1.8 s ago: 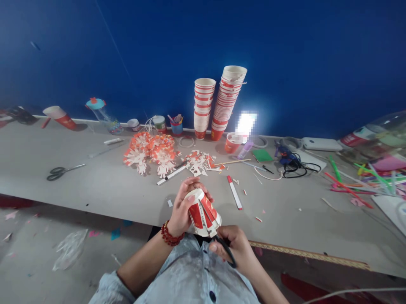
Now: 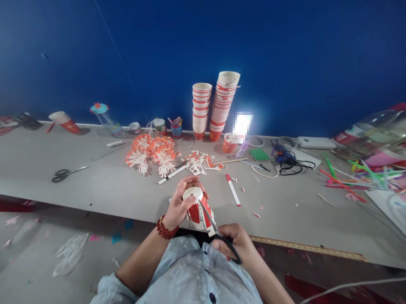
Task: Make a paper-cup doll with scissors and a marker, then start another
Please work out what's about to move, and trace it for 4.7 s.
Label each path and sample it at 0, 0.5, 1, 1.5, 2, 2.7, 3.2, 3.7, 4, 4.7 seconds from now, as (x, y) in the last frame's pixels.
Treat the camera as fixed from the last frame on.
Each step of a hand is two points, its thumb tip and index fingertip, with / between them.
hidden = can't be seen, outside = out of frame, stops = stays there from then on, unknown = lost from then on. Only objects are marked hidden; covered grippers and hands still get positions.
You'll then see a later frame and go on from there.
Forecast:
red and white paper cup with slits: (198, 209) (195, 206) (195, 196) (208, 199) (201, 190) (205, 203) (198, 194) (202, 200) (204, 205) (205, 210)
black-handled scissors: (218, 232) (225, 235) (221, 207) (235, 194) (236, 197) (233, 196) (232, 209) (230, 216) stops
left hand: (196, 196)/(198, 179) (189, 190)/(193, 176) (183, 178)/(193, 178) (191, 192)/(200, 188) (189, 190)/(195, 183) (201, 222)/(197, 187) (191, 210)/(189, 184) (196, 217)/(194, 186) (196, 221)/(196, 189) (195, 225)/(199, 193)
right hand: (212, 244)/(226, 250) (216, 249)/(235, 252) (207, 214)/(209, 208) (222, 196)/(225, 204) (224, 198)/(223, 205) (219, 199)/(223, 205) (223, 215)/(231, 222) (218, 223)/(236, 227) (226, 228)/(239, 229) (223, 229)/(239, 231)

